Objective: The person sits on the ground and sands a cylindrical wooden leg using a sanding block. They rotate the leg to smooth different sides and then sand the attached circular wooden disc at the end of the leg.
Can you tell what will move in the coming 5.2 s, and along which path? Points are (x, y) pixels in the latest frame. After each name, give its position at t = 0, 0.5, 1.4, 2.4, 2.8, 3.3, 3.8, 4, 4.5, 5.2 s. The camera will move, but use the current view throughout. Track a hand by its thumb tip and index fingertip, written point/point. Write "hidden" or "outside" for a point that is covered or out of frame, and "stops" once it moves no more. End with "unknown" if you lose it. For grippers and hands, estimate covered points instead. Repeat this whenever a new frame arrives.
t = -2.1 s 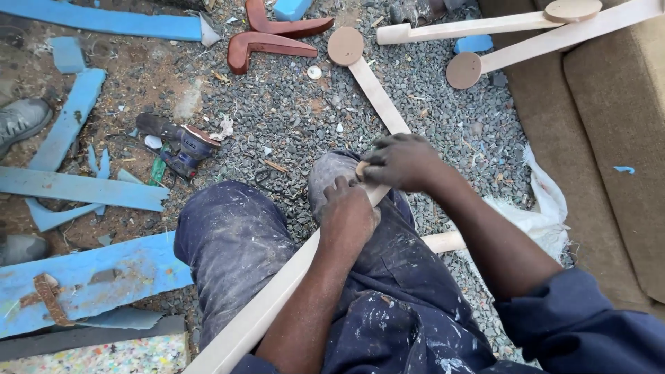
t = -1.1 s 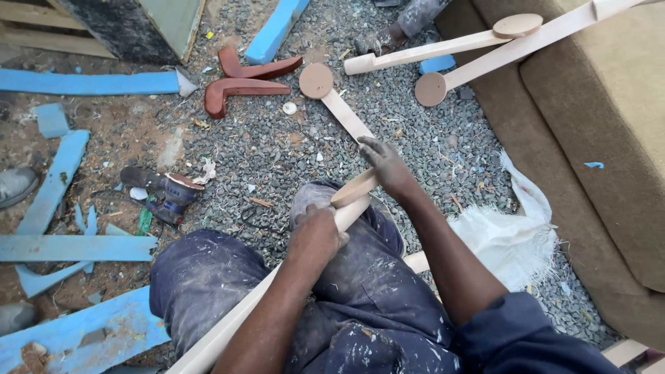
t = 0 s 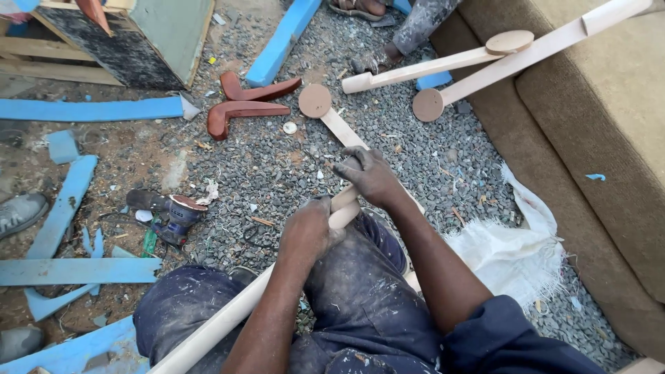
pale wooden leg with round disc: (247, 299) (215, 323) (213, 310) (219, 303) (206, 320) (199, 319) (214, 308) (218, 294) (213, 300) (212, 298)
dark grey sanding pad: (350, 164) (352, 159) (364, 155) (361, 162) (338, 175) (346, 162) (387, 187) (396, 196) (365, 158) (409, 186)
left hand: (332, 227)/(328, 207) (333, 228)/(330, 215) (335, 233)/(330, 213) (324, 228)/(321, 210) (326, 231)/(320, 216) (318, 227)/(312, 211) (317, 230)/(314, 225) (319, 221)/(317, 217) (321, 217)/(317, 221) (325, 225)/(321, 216)
right hand: (332, 167)/(344, 155) (337, 157)/(336, 146) (346, 142)/(346, 138) (344, 167)/(341, 151) (320, 187)/(324, 178) (339, 155)/(328, 157) (379, 164)/(379, 172) (396, 171)/(388, 170) (342, 169)/(365, 136) (411, 163)/(401, 166)

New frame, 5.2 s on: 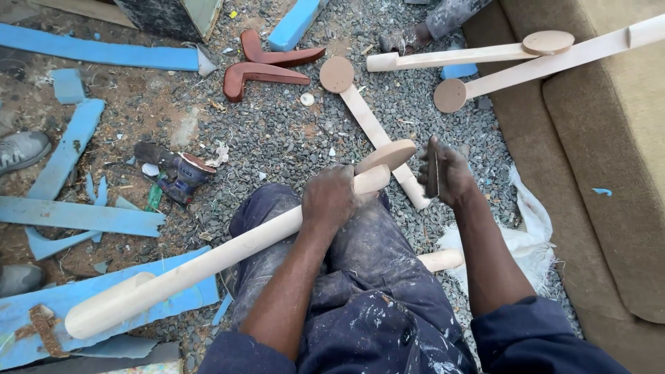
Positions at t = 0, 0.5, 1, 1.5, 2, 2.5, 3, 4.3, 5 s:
pale wooden leg with round disc: (239, 247) (232, 254) (224, 259) (230, 259) (235, 258) (236, 259) (240, 258) (222, 268) (248, 250)
dark grey sanding pad: (432, 167) (390, 162) (406, 151) (405, 151) (415, 147) (389, 160) (392, 150) (401, 151) (415, 159)
left hand: (352, 192)/(348, 184) (351, 191)/(348, 185) (348, 192)/(344, 192) (349, 193)/(345, 183) (353, 199)/(346, 181) (352, 196)/(347, 183) (350, 198)/(342, 185) (345, 195)/(337, 183) (371, 175)/(358, 166)
right hand: (438, 144)/(426, 147) (395, 173)/(373, 144) (409, 155)/(386, 145) (419, 168)/(399, 131) (415, 165)/(404, 134) (403, 167)/(379, 136) (406, 169)/(390, 129) (410, 159)/(396, 133) (407, 140)/(433, 131)

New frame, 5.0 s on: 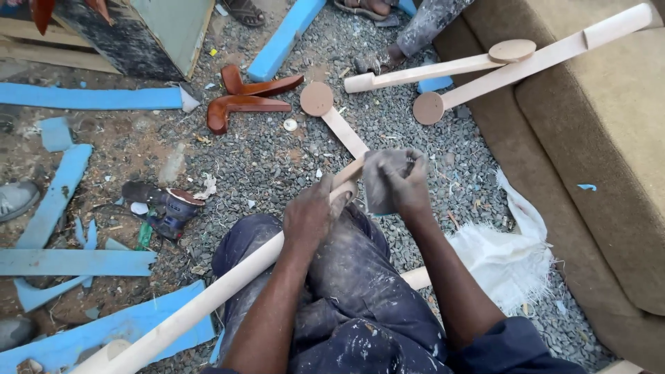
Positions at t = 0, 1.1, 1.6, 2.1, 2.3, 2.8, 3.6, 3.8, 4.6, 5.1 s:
pale wooden leg with round disc: (226, 288) (208, 308) (216, 308) (210, 310) (213, 308) (218, 299) (220, 299) (211, 302) (212, 304) (209, 309)
dark grey sanding pad: (384, 181) (374, 179) (368, 162) (365, 160) (370, 157) (354, 172) (360, 176) (360, 174) (386, 174) (340, 193)
left hand: (344, 200)/(330, 193) (338, 211)/(331, 187) (340, 211)/(333, 188) (334, 209)/(332, 189) (334, 210)/(333, 192) (334, 202)/(336, 196) (337, 206)/(334, 192) (338, 207)/(335, 191) (333, 204)/(333, 200) (331, 207)/(331, 204)
right hand: (374, 164)/(399, 152) (364, 180)/(388, 151) (358, 167)/(379, 155) (358, 165)/(375, 153) (359, 166)/(362, 162) (338, 180)/(357, 157) (348, 187)/(352, 167) (349, 182)/(354, 163) (377, 181)/(381, 165) (344, 213)/(339, 172)

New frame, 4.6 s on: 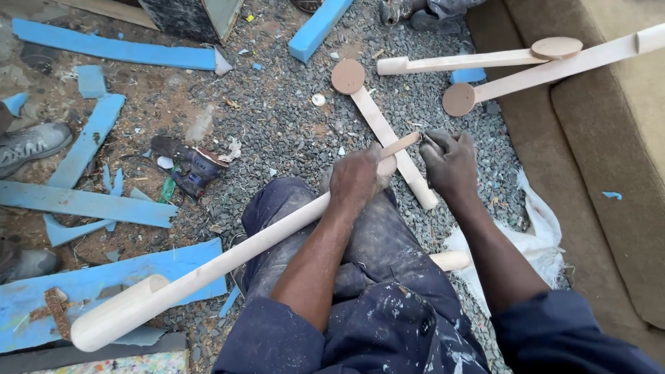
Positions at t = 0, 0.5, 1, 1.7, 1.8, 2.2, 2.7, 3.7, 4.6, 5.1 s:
pale wooden leg with round disc: (247, 249) (245, 253) (249, 249) (242, 255) (246, 253) (240, 257) (247, 254) (254, 244) (254, 233) (249, 233)
dark grey sanding pad: (432, 144) (384, 158) (425, 139) (417, 142) (420, 142) (411, 156) (394, 157) (422, 139) (410, 128) (395, 135)
left hand: (374, 168)/(374, 165) (373, 171)/(372, 168) (368, 174)/(367, 173) (369, 171)/(365, 173) (370, 170)/(367, 172) (367, 170)/(365, 172) (367, 174)/(364, 175) (370, 174)/(367, 172) (383, 168)/(372, 157) (349, 187)/(349, 191)
right hand: (422, 150)/(428, 136) (386, 177)/(385, 136) (435, 145)/(409, 132) (414, 147)/(406, 129) (419, 155)/(408, 125) (416, 174)/(403, 144) (412, 165)/(390, 132) (422, 155)/(411, 125) (418, 134)/(417, 120) (385, 132)/(396, 135)

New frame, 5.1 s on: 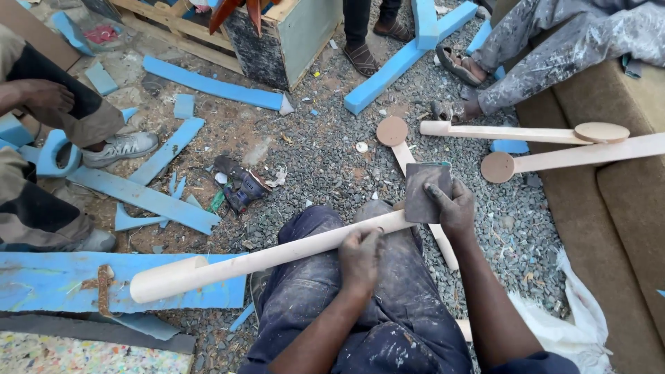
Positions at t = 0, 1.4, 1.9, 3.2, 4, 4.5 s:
pale wooden leg with round disc: (286, 252) (327, 130) (370, 131) (354, 142) (342, 135) (339, 128)
dark grey sanding pad: (427, 192) (419, 242) (394, 250) (371, 236) (367, 210) (368, 216)
left hand: (379, 230)/(378, 234) (358, 173)/(342, 147) (377, 191)/(362, 138) (361, 177)/(355, 155) (362, 183)/(342, 156) (362, 178)/(347, 167)
right hand: (418, 188)/(429, 193) (423, 242)/(426, 228) (390, 242)/(398, 227) (363, 219)/(386, 210) (360, 198)/(367, 194) (359, 202)/(368, 199)

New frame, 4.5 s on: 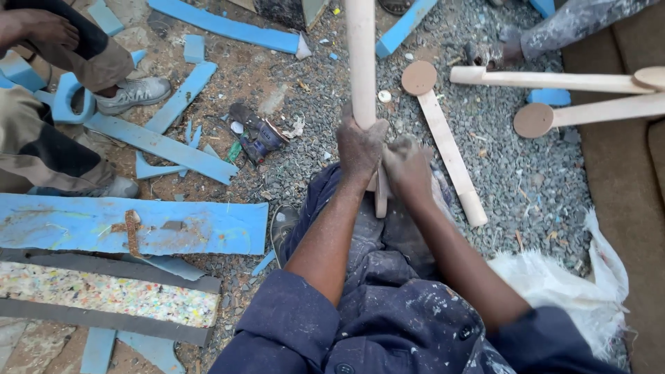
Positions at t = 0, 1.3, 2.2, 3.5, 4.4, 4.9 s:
pale wooden leg with round disc: (362, 62) (354, 76) (330, 91) (375, 80) (378, 78) (344, 85)
dark grey sanding pad: (389, 166) (380, 188) (378, 159) (396, 180) (401, 193) (393, 178)
left hand: (385, 122)/(368, 110) (379, 121)/(360, 106) (357, 132)/(340, 113) (388, 114)/(373, 102) (391, 115)/(381, 103) (375, 136)/(362, 124)
right hand: (381, 151)/(389, 147) (377, 160)/(389, 158) (370, 154)/(377, 152) (385, 176)/(398, 175) (388, 188)/(404, 183) (399, 153)/(408, 148)

